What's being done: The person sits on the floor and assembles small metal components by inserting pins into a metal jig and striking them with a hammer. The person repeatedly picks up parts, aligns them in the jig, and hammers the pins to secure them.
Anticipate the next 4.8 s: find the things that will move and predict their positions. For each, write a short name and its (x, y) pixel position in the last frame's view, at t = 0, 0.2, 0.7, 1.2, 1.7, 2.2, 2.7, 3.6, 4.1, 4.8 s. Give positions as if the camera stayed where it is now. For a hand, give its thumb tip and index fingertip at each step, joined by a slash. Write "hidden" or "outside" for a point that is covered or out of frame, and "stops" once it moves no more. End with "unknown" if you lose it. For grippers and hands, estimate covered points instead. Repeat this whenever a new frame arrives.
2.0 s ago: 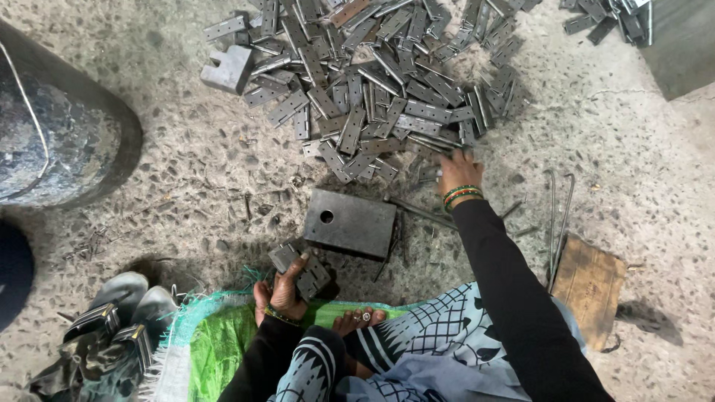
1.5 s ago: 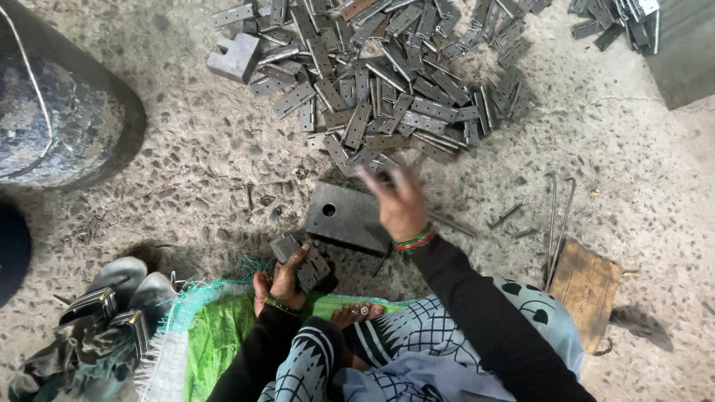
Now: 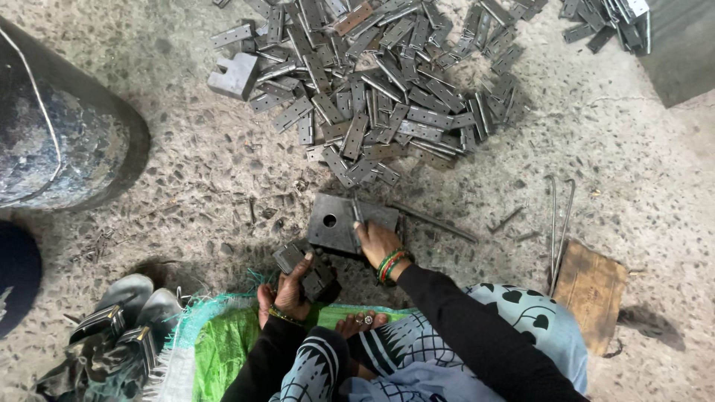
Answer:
first stack of metal hinges: (304, 269) (302, 269) (305, 262) (300, 263) (305, 260) (301, 263) (301, 269) (344, 221) stops
steel striking rod: (433, 222) (433, 222) (433, 222) (433, 222) (433, 222) (433, 222) (433, 222) (401, 198) (350, 206) (348, 215)
steel hinge: (357, 213) (319, 252) (326, 247) hidden hidden hidden hidden hidden hidden hidden
steel hinge: hidden hidden hidden hidden (440, 135) (372, 193) (353, 213) hidden hidden hidden
left hand: (307, 257)/(313, 252) (303, 256)/(311, 251) (307, 263)/(308, 248) (294, 257)/(303, 245) (291, 261)/(299, 256) (288, 260)/(300, 252) (293, 255)/(305, 248) (363, 232)/(356, 206) stops
right hand: (350, 222)/(360, 228) (334, 254)/(343, 253) (335, 255)/(339, 249) (317, 282)/(314, 261) (430, 155)/(427, 143) (376, 202)/(359, 176) (362, 220)/(364, 209) (424, 206)/(432, 200) (378, 230)/(385, 226) (375, 228)/(385, 235)

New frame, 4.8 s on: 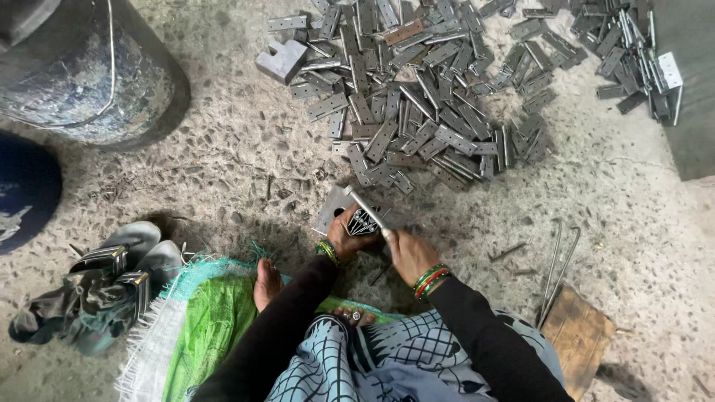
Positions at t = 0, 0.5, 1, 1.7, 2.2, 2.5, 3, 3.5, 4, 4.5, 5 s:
first stack of metal hinges: (363, 222) (366, 219) (362, 220) (339, 220) hidden hidden hidden hidden hidden hidden hidden
steel striking rod: (370, 212) (364, 208) (368, 205) (416, 198) (425, 204) (442, 226) stops
left hand: (378, 236)/(376, 207) (376, 236)/(374, 211) (374, 238)/(372, 211) (352, 217)/(350, 216) (234, 125)/(228, 104) (276, 125)/(273, 112) (339, 195)/(338, 187) (254, 265)/(259, 258) outside (338, 231)/(333, 214) (354, 262)/(361, 241)
right hand: (391, 231)/(398, 240) (384, 234)/(392, 235) (384, 236)/(392, 235) (434, 214)/(443, 226) (440, 205)/(454, 196) (483, 160)/(504, 157) (441, 191)/(459, 195) (366, 268)/(367, 245) (359, 241)/(359, 219) (377, 204)/(382, 194) (395, 149)/(382, 118)

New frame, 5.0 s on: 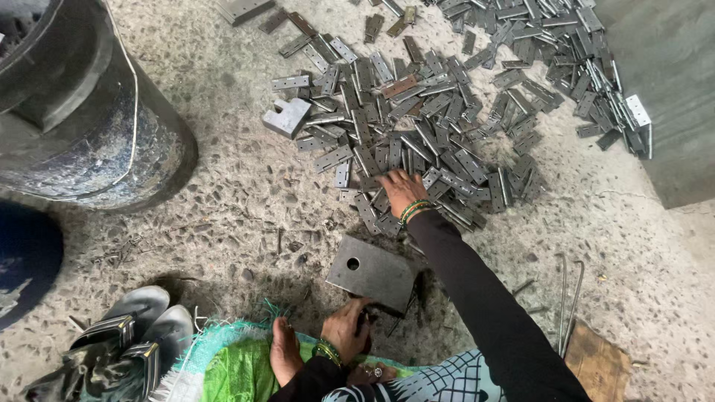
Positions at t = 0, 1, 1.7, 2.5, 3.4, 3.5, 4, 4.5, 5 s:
second stack of metal hinges: hidden hidden (338, 301) (336, 308) (325, 313) stops
steel hinge: hidden hidden (400, 244) (391, 247) (363, 282) (357, 270) hidden hidden hidden
steel hinge: hidden hidden hidden hidden hidden hidden (369, 220) (339, 304) (342, 298)
left hand: (366, 324)/(372, 302) (354, 293)/(357, 287) (338, 304)/(343, 294) (325, 302)/(334, 296) (322, 302)/(333, 296) (320, 303)/(332, 295) (327, 302)/(326, 298) (326, 298)/(331, 292) (333, 304)/(330, 301)
right hand: (395, 207)/(381, 180) (402, 269)/(392, 245) (354, 323)/(366, 293) (390, 263)/(388, 254) (376, 281)/(374, 270) (372, 281)/(373, 272) (359, 237)/(367, 221) (349, 319)/(352, 302) (344, 310)/(353, 298)

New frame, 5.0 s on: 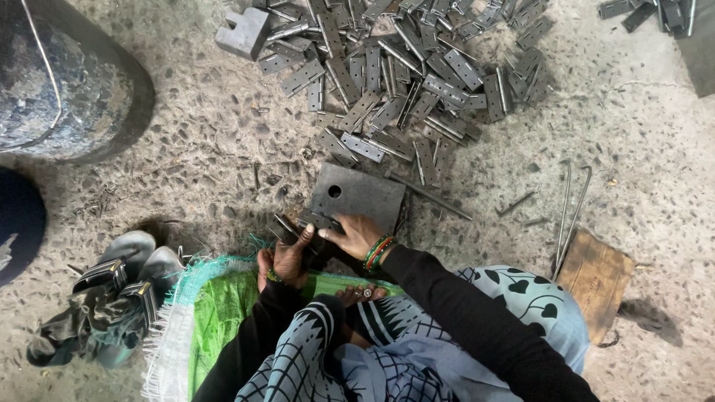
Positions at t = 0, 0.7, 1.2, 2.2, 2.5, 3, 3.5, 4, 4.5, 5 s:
steel hinge: hidden hidden (387, 147) (347, 155) (320, 213) (325, 216) hidden hidden hidden hidden
steel hinge: hidden hidden hidden (422, 160) (422, 160) (422, 160) (422, 160) (416, 157) (346, 190) (354, 193)
left hand: (307, 228)/(309, 226) (297, 231)/(305, 223) (290, 230)/(311, 222) (298, 221)/(315, 222) (302, 225)/(309, 220) (305, 230)/(303, 223) (294, 228)/(294, 218) (292, 222)/(309, 218) (287, 218)/(304, 216) (308, 225)/(312, 220)
right hand: (322, 233)/(335, 221) (324, 217)/(326, 213) (392, 164)/(403, 142) (358, 184)/(372, 177) (329, 225)/(347, 212) (332, 222)/(344, 229) (336, 209)/(340, 203) (412, 163)/(430, 153) (362, 202)/(355, 175) (352, 209)/(368, 199)

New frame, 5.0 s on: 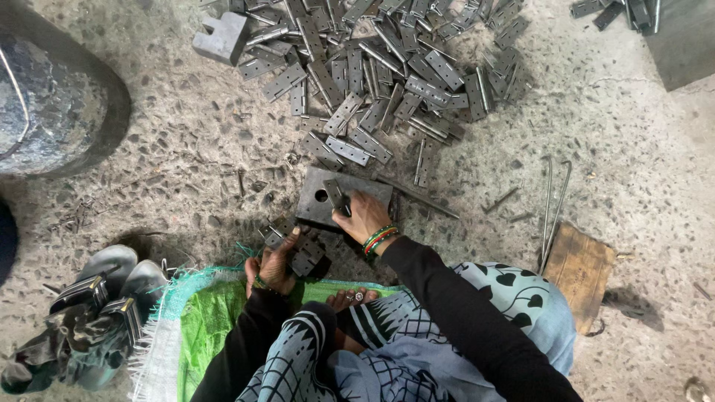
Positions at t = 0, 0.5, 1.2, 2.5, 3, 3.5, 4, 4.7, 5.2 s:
second stack of metal hinges: (294, 251) (289, 247) (286, 246) (294, 250) (288, 245) (291, 247) (280, 242) (288, 246) (281, 241)
steel hinge: (336, 198) (305, 234) (297, 232) hidden hidden hidden hidden hidden hidden
steel hinge: (423, 163) (423, 163) (423, 163) (401, 159) (327, 193) (328, 199) (296, 226) (305, 230) hidden
left hand: (291, 233)/(295, 227) (293, 234)/(292, 226) (281, 237)/(282, 234) (285, 237)/(290, 227) (283, 236)/(292, 228) (287, 233)/(294, 228) (289, 234)/(294, 229) (280, 242)/(281, 229) (275, 234)/(280, 231)
right hand: (335, 215)/(350, 204) (312, 243)/(317, 228) (322, 241)/(316, 222) (394, 161)/(411, 153) (337, 211)/(328, 181) (339, 205)/(345, 191) (303, 244)/(307, 222) (312, 223)/(319, 218) (299, 265)/(297, 237)

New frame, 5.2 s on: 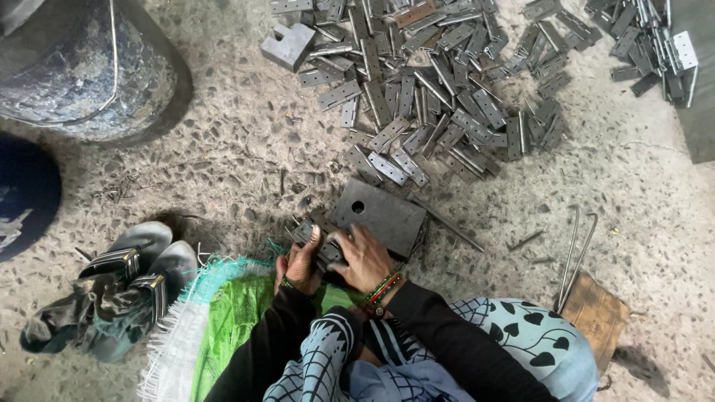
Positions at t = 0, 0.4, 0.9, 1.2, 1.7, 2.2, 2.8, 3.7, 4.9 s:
steel striking rod: (447, 224) (447, 224) (447, 224) (447, 224) (447, 224) (447, 224) (447, 224) (447, 224) (379, 197)
second stack of metal hinges: (318, 243) (318, 246) (324, 239) (319, 250) (320, 247) (322, 247) (327, 252) (320, 246) (371, 219)
steel hinge: (364, 165) (364, 165) (364, 165) (364, 165) (354, 162) (402, 186) (345, 222) (335, 244) hidden
left hand: (314, 235)/(316, 233) (315, 236)/(313, 239) (329, 244)/(326, 235) (318, 241)/(322, 231) (311, 245)/(313, 235) (313, 238)/(316, 232) (322, 234)/(325, 227) (324, 238)/(328, 231) (389, 230)/(383, 206)
right hand: (333, 269)/(335, 241) (342, 254)/(344, 233) (346, 255)/(360, 245) (332, 256)/(342, 239) (361, 174)/(369, 160) (411, 194)/(407, 191) (360, 234)/(369, 224) (331, 278)/(334, 248) (406, 227)/(409, 223)

